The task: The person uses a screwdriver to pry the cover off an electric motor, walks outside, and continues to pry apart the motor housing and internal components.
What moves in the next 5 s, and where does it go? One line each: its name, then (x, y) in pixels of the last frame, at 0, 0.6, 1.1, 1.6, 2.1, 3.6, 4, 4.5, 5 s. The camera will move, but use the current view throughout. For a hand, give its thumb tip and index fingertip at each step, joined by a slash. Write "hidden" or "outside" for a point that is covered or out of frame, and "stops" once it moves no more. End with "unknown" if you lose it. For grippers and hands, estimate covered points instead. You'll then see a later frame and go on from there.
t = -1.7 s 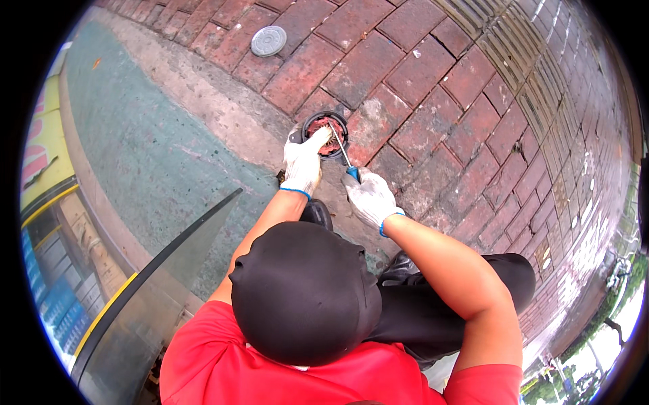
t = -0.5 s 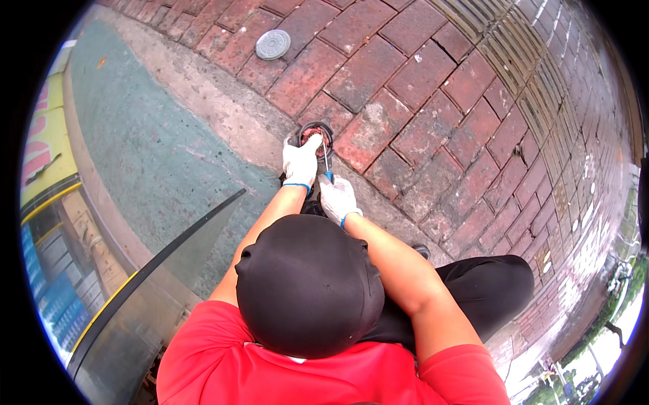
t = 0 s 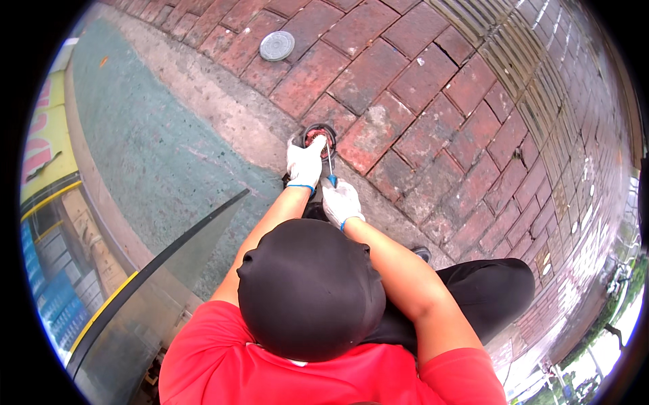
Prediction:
blue-handled screwdriver: (332, 174) (339, 169) (342, 165) (343, 170) (343, 177) (349, 162) (351, 158) stops
left hand: (324, 137)/(305, 130) (327, 138)/(306, 130) (326, 138)/(307, 130) (327, 137)/(302, 128) (323, 136)/(307, 133) (313, 131)/(309, 128) stops
right hand: (325, 181)/(329, 187) (331, 175)/(333, 186) (339, 172)/(337, 182) (337, 177)/(339, 189) (342, 184)/(347, 198) (351, 176)/(358, 178) (352, 171)/(358, 171) (351, 170)/(354, 170) (354, 164)/(359, 164)

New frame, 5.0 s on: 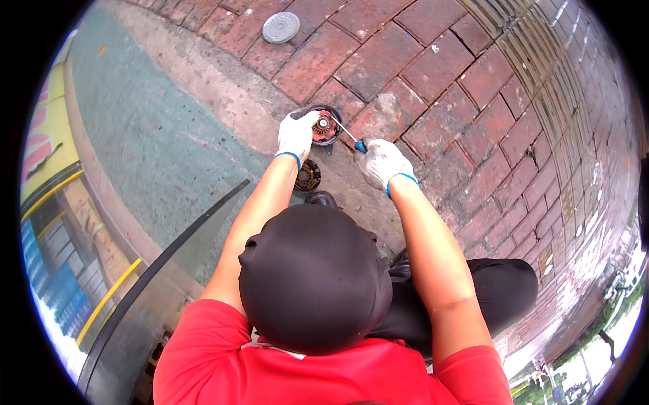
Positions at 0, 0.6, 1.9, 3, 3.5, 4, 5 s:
black motor housing with red rotor: (321, 126) (322, 123) (323, 129) (327, 129) (327, 129) (328, 129) (334, 130)
blue-handled screwdriver: (356, 142) (346, 147) (341, 159) (339, 156) (341, 156) (343, 164) (376, 126)
right hand: (360, 154)/(365, 153) (347, 157)/(354, 156) (339, 165)/(340, 174) (336, 165)/(338, 173) (336, 166)/(337, 173) (338, 168)/(339, 179) (368, 133)/(363, 143)

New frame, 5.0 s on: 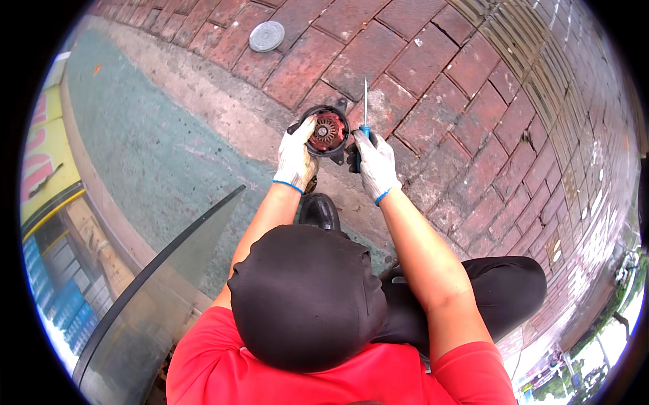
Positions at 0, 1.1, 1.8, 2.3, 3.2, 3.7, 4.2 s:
blue-handled screwdriver: (365, 124) (356, 123) (351, 120) (371, 132) (368, 139) (359, 129) hidden
left hand: (311, 120)/(312, 113) (315, 125)/(319, 119) (308, 126)/(314, 121) (303, 123)/(313, 120) (322, 135)/(313, 115) (324, 130)/(314, 117) (319, 138)/(316, 96)
right hand: (358, 131)/(354, 142) (342, 146)/(346, 145) (336, 143)/(342, 142) (361, 139)/(369, 145) (327, 134)/(319, 146) (327, 142)/(331, 145) (340, 144)/(344, 138)

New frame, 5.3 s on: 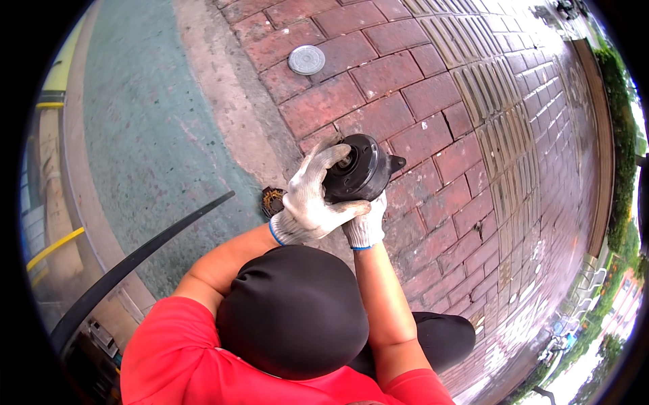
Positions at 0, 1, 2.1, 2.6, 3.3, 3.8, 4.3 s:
black motor housing with red rotor: (358, 168) (350, 160) (287, 177) (280, 201) (284, 164) (272, 187) (274, 222)
round gray metal cover: (306, 60) (306, 60) (306, 60) (306, 60) (306, 60) (306, 60) (293, 64)
black motor brush plate with copper coils: (274, 201) (274, 201) (274, 201) hidden hidden (331, 139) (300, 82)
left hand: (359, 207)/(342, 144) (356, 178)/(342, 148) (244, 149)/(305, 153) (250, 172)/(297, 180) (248, 143)/(288, 143) (238, 156)/(287, 162) (248, 193)/(286, 200)
right hand: (365, 172)/(356, 158) (358, 165)/(345, 161) (356, 181)/(368, 193) (312, 207)/(314, 207) (264, 192)/(269, 173) (322, 125)/(326, 123) (298, 66)/(300, 63)

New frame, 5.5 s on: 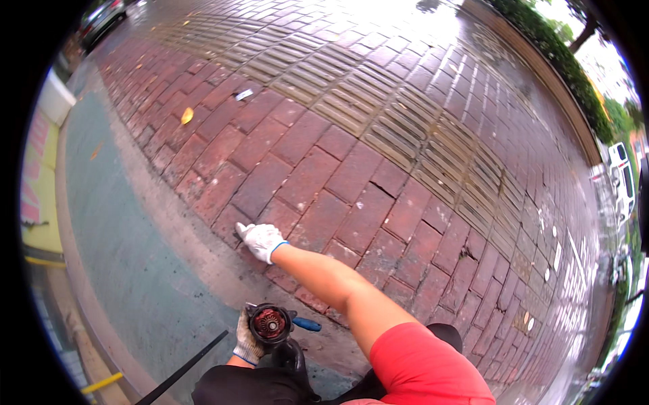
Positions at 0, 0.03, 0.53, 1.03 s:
round gray metal cover: (244, 234) (252, 231) (370, 241) hidden
black motor brush plate with copper coils: (250, 248) (258, 246) (373, 263) hidden
right hand: (249, 234)/(249, 228) (253, 232)/(252, 226) (360, 249)/(371, 241) unknown

